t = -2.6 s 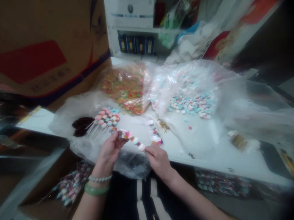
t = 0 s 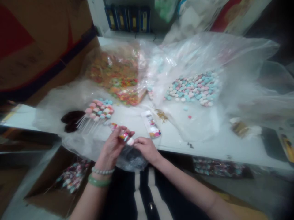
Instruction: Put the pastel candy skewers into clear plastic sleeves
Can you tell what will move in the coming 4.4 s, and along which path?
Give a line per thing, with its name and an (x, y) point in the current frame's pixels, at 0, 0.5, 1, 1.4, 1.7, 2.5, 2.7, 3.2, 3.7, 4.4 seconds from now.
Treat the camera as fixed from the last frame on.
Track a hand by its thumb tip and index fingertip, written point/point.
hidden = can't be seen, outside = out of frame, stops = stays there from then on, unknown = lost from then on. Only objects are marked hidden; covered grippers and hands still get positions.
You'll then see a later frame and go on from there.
pastel candy skewer: (125, 137) (124, 135) (126, 135) (126, 135) (124, 134) (128, 132) (126, 135) (131, 127) (125, 132) (126, 132)
clear printed plastic sleeve: (120, 133) (120, 132) (122, 132) (123, 133) (122, 132) (125, 129) (123, 133) (128, 123) (122, 130) (124, 130)
left hand: (122, 125)/(124, 129) (119, 125)/(122, 127) (124, 125)/(126, 129) (118, 125)/(120, 124) (120, 124)/(121, 125) (119, 125)/(127, 128) (120, 124)/(123, 125) (139, 135)/(138, 133) (122, 123)/(124, 126) (123, 124)/(124, 124)
right hand: (135, 145)/(132, 146) (136, 143)/(132, 146) (134, 142)/(133, 143) (136, 140)/(132, 142) (134, 140)/(129, 142) (136, 138)/(132, 139) (135, 141)/(131, 143) (138, 137)/(136, 138) (137, 141)/(136, 145) (137, 142)/(136, 145)

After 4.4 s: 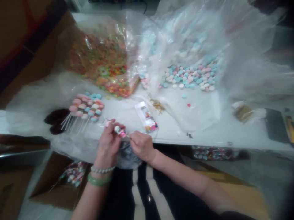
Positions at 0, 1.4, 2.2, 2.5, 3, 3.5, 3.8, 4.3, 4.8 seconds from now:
pastel candy skewer: (117, 129) (113, 136) (115, 135) (111, 135) (111, 137) (105, 133) (109, 138) (118, 133) (123, 128)
clear printed plastic sleeve: (115, 128) (111, 133) (113, 134) (109, 135) (109, 136) (105, 133) (108, 137) (117, 132) (123, 128)
left hand: (114, 121)/(114, 121) (110, 124)/(112, 126) (120, 144)/(121, 149) (127, 152)/(129, 156) (122, 136)/(127, 138) (123, 134)/(129, 129) (119, 133)/(122, 135) (131, 138)/(135, 134) unknown
right hand: (131, 139)/(130, 142) (125, 142)/(125, 145) (129, 150)/(129, 152) (130, 145)/(129, 146) (126, 145)/(121, 143) (120, 142)/(121, 145) (122, 146)/(122, 149) (130, 138)/(132, 141) (149, 114)/(148, 115)

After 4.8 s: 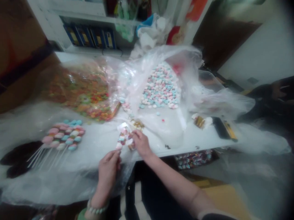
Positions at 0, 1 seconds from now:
pastel candy skewer: (107, 151) (117, 142)
clear printed plastic sleeve: (107, 151) (117, 142)
right hand: (131, 134)/(131, 135) (147, 130)/(144, 131)

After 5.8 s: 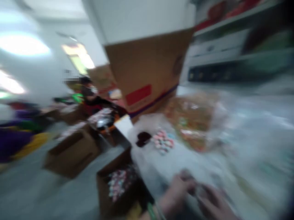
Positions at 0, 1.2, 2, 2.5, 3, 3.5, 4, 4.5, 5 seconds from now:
clear printed plastic sleeve: (193, 185) (183, 174) (184, 180) (190, 186) (194, 186) (192, 182) (192, 190) (186, 183) (183, 182)
left hand: (202, 184)/(197, 184) (186, 169)/(184, 174) (188, 177)/(186, 177) (193, 181)/(189, 180) (200, 188)/(196, 188) (200, 187)/(198, 187) (194, 183)/(189, 188) (193, 181)/(190, 179) (186, 172)/(181, 176)
right hand: (188, 180)/(189, 179) (185, 182)/(190, 185) (188, 183)/(192, 180) (195, 187)/(193, 184) (200, 187)/(196, 188) (201, 188)/(197, 189) (205, 184)/(204, 188) (198, 193)/(200, 191) (192, 187)/(192, 195)

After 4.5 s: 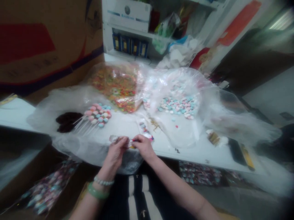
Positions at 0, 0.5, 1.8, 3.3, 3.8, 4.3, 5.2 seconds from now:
clear printed plastic sleeve: (123, 142) (121, 144) (92, 140) hidden hidden (124, 111) (115, 140)
pastel candy skewer: hidden hidden (107, 111) hidden hidden (142, 121) (127, 140)
left hand: (127, 138)/(126, 139) (122, 135)/(120, 140) (93, 135)/(95, 139) unknown
right hand: (132, 144)/(133, 142) (128, 143)/(129, 148) (110, 110)/(108, 111) unknown

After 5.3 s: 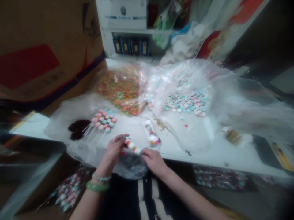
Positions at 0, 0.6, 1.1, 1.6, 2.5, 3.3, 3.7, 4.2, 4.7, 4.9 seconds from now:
clear printed plastic sleeve: (121, 147) (127, 149) (128, 153) (128, 146) (135, 142) (123, 138) (124, 136) (124, 140) (123, 141) (126, 141)
pastel candy skewer: (132, 146) (134, 146) (133, 144) (142, 135) (140, 132) (138, 141) (138, 143) (136, 147) (135, 148) (137, 146)
left hand: (127, 136)/(128, 136) (129, 137)/(128, 136) (129, 140)/(129, 140) (119, 135)/(126, 133) (139, 141)/(139, 144) (123, 134)/(124, 137) (123, 133)/(123, 136) (124, 135)/(123, 138) (123, 137)/(122, 139) (126, 137)/(125, 139)
right hand: (144, 156)/(142, 160) (143, 153)/(142, 157) (140, 147)/(139, 151) (145, 147)/(148, 145) (140, 144)/(143, 141) (150, 151)/(146, 153) (152, 154)/(148, 156) (149, 155)/(147, 158) (147, 158)/(147, 161) (150, 154)/(147, 157)

